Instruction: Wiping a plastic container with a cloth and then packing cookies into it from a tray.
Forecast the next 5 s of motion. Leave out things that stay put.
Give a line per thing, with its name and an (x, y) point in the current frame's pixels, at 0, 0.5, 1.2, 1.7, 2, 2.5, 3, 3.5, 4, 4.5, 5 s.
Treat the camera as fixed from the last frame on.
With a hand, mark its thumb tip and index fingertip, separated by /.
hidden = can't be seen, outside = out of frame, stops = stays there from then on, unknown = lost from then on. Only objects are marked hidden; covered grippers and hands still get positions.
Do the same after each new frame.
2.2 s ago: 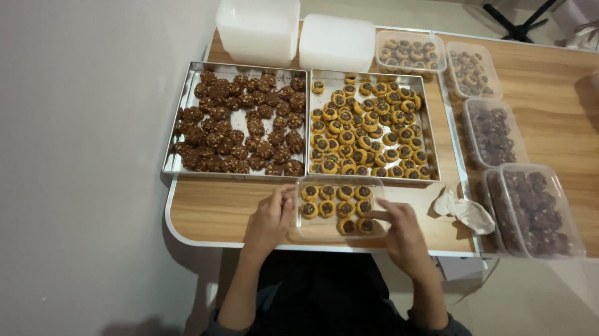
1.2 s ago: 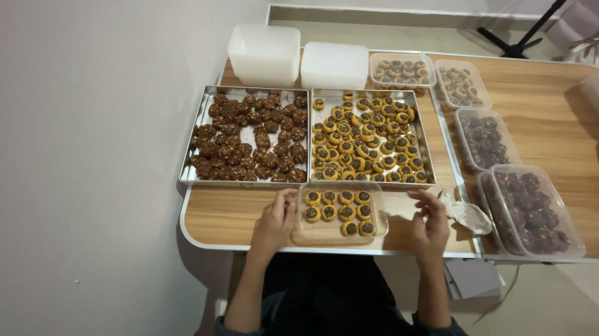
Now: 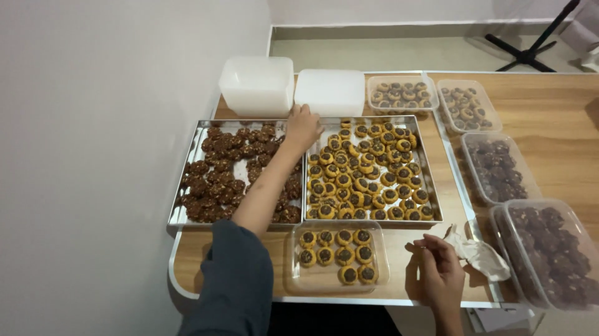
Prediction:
yellow cookie with chocolate center: (360, 132) (361, 131) (361, 129) (342, 204) (324, 273) (322, 280) stops
left hand: (325, 127)/(315, 126) (364, 132)/(351, 127) (365, 138)/(354, 127) (343, 247)/(340, 219) (324, 268)/(332, 262) (320, 274)/(329, 273) (316, 277)/(318, 252) (320, 286)/(313, 258) (319, 284)/(318, 257) (298, 262)/(314, 261) (316, 278)/(319, 282)

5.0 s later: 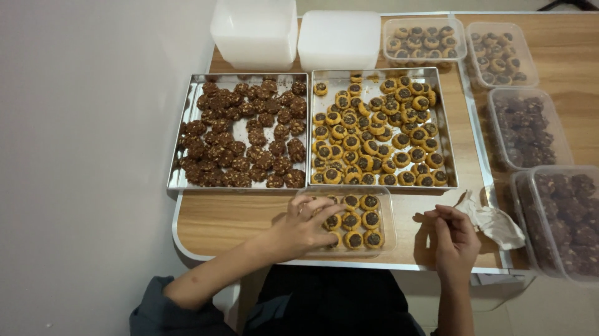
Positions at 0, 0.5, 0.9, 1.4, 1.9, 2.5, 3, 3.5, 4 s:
left hand: (324, 238)/(328, 243) (301, 219)/(333, 226) (281, 204)/(294, 193) (219, 222)/(215, 211) (243, 206)/(241, 194) (248, 205)/(247, 193) stops
right hand: (441, 219)/(438, 210) (440, 218)/(438, 209) (442, 219)/(440, 211) (444, 219)/(443, 208) (448, 216)/(447, 203) (439, 128)/(442, 113) (429, 125)/(432, 109) (405, 135)/(406, 116) (372, 130)/(383, 112)

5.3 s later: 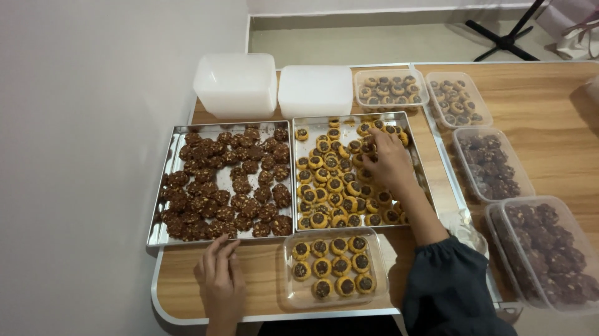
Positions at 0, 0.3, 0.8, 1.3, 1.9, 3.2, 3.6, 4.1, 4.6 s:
right hand: (364, 157)/(370, 129) (370, 160)/(372, 132) (367, 169)/(366, 165) (404, 165)/(408, 151) (397, 174)/(398, 157) (380, 157)/(396, 144) (363, 174)/(370, 151) (411, 149)/(414, 137) (417, 146)/(418, 133)

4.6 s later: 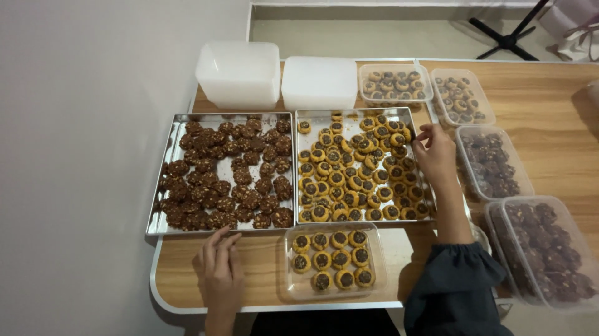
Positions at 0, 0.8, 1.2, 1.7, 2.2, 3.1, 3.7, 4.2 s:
right hand: (418, 142)/(420, 129) (398, 123)/(393, 111) (384, 140)/(382, 123) (380, 140)/(380, 122) (387, 160)/(388, 131) (367, 155)/(362, 128) (360, 174)/(351, 146) (346, 150)/(344, 131)

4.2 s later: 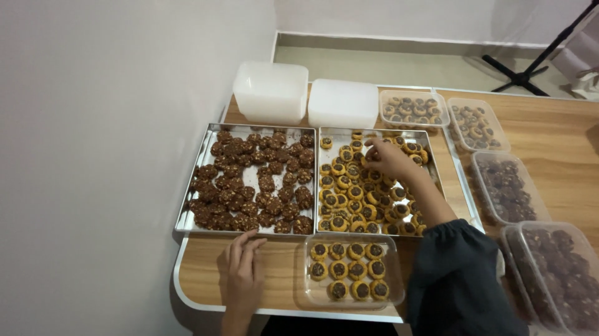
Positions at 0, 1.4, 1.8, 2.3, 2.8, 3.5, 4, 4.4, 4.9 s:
yellow cookie with chocolate center: (385, 143) (385, 143) (385, 143) (385, 143) (381, 144) (396, 118) hidden hidden hidden
right hand: (365, 166)/(364, 148) (395, 160)/(390, 139) (394, 143)/(399, 136) (394, 137)/(392, 133) (385, 138)/(388, 132) (385, 123)/(393, 122) (415, 136)/(423, 130) (387, 136)/(400, 129) (375, 143)/(392, 130)

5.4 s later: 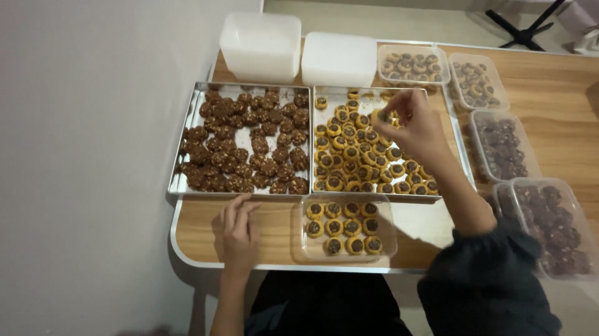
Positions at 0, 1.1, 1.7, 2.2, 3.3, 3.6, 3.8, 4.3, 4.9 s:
yellow cookie with chocolate center: (381, 117) (312, 245) stops
left hand: (250, 213)/(259, 206) (250, 212)/(260, 206) (250, 212)/(260, 206) (329, 259)/(319, 250) (324, 261)/(318, 250) (324, 264)/(319, 250) (322, 265)/(318, 250) (311, 258)/(308, 249) (273, 237)/(274, 229)
right hand: (373, 120)/(389, 111) (315, 258)/(319, 235) (319, 258)/(317, 237) (337, 216)/(331, 205) (347, 235)/(333, 221) (370, 239)/(358, 222) (394, 234)/(386, 215) (419, 218)/(419, 209) (417, 219)/(416, 209)

